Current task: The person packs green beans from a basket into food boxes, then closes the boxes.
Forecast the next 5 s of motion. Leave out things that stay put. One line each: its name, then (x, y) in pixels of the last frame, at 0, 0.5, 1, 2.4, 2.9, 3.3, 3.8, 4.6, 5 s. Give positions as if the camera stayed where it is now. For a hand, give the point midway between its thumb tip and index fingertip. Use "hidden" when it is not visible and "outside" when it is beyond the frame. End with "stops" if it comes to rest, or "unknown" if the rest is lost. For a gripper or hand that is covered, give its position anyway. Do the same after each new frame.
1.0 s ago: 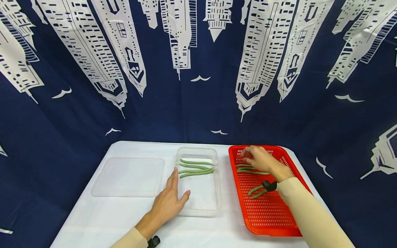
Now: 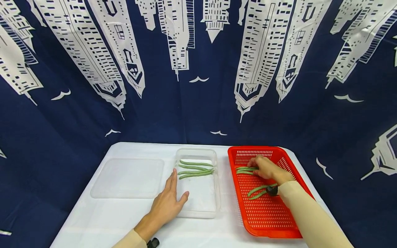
green bean: (250, 168) (250, 172) (251, 170) (238, 159) (219, 162) (205, 164) (196, 168) (192, 174) (193, 176)
right hand: (255, 170) (257, 172) (258, 170) (243, 160) (224, 163) (212, 165) (202, 166) (198, 174) (198, 174)

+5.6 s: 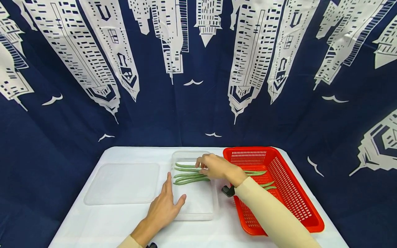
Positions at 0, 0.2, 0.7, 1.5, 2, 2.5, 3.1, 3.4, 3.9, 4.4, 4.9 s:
green bean: (251, 172) (251, 172) (251, 172) (251, 172) (245, 175) (243, 176) (242, 173) (243, 170) (245, 168) (237, 171) (226, 174)
right hand: (203, 170) (210, 168) (234, 164) (251, 172) (252, 176) (254, 177) (253, 173) (254, 170) (252, 167) (242, 168) (229, 169)

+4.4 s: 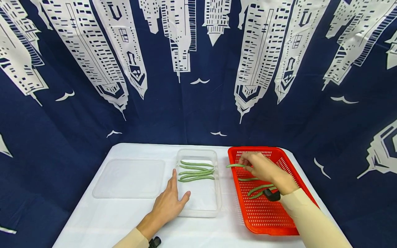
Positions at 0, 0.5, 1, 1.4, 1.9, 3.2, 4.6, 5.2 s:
green bean: (243, 166) (229, 167) (213, 170) (201, 172) (194, 175) (194, 181) stops
right hand: (247, 167) (234, 168) (218, 170) (205, 172) (199, 173) (198, 174) (248, 172) (254, 179)

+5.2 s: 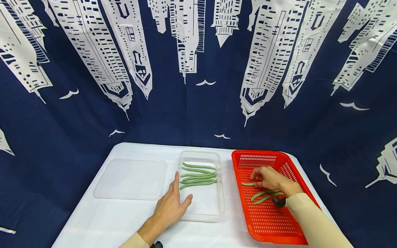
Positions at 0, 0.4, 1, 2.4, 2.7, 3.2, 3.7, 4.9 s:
green bean: (257, 184) (258, 183) (260, 183) (254, 172) (244, 171) (223, 173) (211, 175) (197, 180)
left hand: (189, 183) (189, 184) (190, 185) (190, 187) (190, 191) stops
right hand: (258, 184) (262, 185) (264, 183) (256, 172) (246, 173) (227, 172) (214, 174) (202, 180)

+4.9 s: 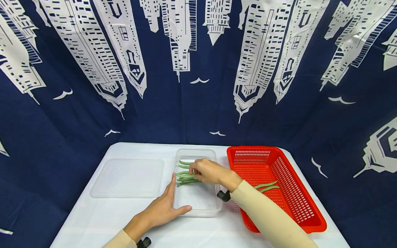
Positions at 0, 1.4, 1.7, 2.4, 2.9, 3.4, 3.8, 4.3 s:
green bean: (193, 176) (197, 191) stops
right hand: (197, 176) (207, 175) (217, 173) (242, 169) (256, 183) (262, 189) stops

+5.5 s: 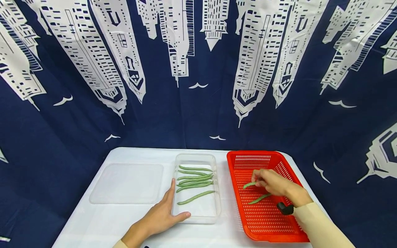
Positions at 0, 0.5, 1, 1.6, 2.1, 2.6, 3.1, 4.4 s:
green bean: (257, 183) (256, 179) (248, 176) (231, 174) (216, 176) (202, 178) (193, 182) (191, 195)
right hand: (259, 184) (257, 180) (251, 176) (237, 175) (224, 177) (212, 179) (202, 182) (199, 188)

